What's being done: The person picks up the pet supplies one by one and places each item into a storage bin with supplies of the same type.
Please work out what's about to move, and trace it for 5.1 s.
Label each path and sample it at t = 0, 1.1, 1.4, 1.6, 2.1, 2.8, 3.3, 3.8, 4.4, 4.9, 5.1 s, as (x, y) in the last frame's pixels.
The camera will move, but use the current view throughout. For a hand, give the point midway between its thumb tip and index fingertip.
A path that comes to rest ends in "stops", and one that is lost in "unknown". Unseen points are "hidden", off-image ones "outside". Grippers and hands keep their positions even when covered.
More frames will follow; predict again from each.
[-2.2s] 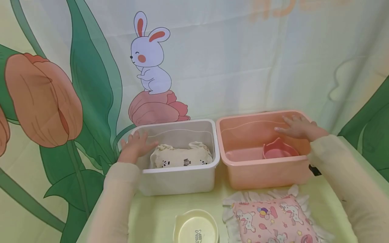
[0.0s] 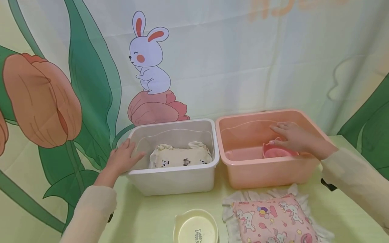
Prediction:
left hand: (142, 144) (139, 148) (137, 150) (136, 151) (134, 153) (134, 155) stops
right hand: (256, 134) (258, 140) (257, 142) (256, 143) (256, 145) (253, 150) (251, 154) (249, 162) (248, 166) (246, 172) (246, 174)

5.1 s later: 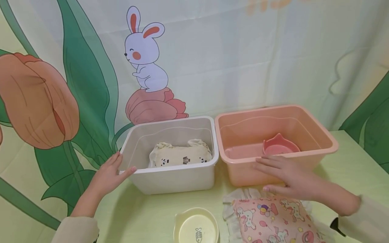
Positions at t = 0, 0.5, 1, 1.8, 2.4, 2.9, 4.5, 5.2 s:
right hand: (246, 172) (246, 175) (248, 178) (252, 184) (255, 187) (259, 192) (260, 197) (261, 200)

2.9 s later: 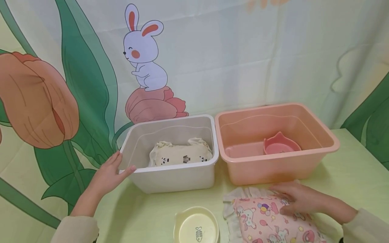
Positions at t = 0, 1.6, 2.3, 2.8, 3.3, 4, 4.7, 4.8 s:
right hand: (259, 191) (260, 196) (261, 199) (264, 199) (263, 198) (262, 197) (263, 193) (263, 192)

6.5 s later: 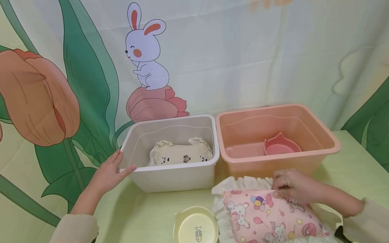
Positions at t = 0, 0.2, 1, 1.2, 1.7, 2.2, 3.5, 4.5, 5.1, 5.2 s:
pink ruffled bunny-print pillow: (268, 215) (267, 215) (264, 211) (263, 209) (260, 205) (255, 201) (240, 181) (225, 167) (215, 158) (215, 158)
right hand: (259, 189) (258, 188) (255, 181) (253, 178) (251, 175) (247, 169) (235, 153) (223, 142) (216, 136) (215, 136)

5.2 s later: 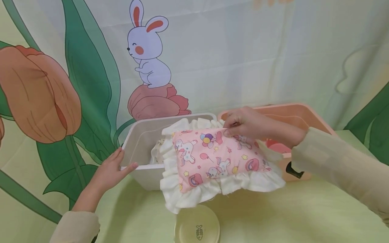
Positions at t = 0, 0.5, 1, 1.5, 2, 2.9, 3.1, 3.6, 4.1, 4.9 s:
pink ruffled bunny-print pillow: (217, 157) (211, 152) (201, 145) (194, 141) (187, 137) (180, 128) (179, 127) (176, 125) (173, 122) (172, 122)
right hand: (217, 135) (213, 130) (205, 124) (200, 122) (193, 119) (188, 113) (187, 113) (185, 112) (183, 110) (182, 111)

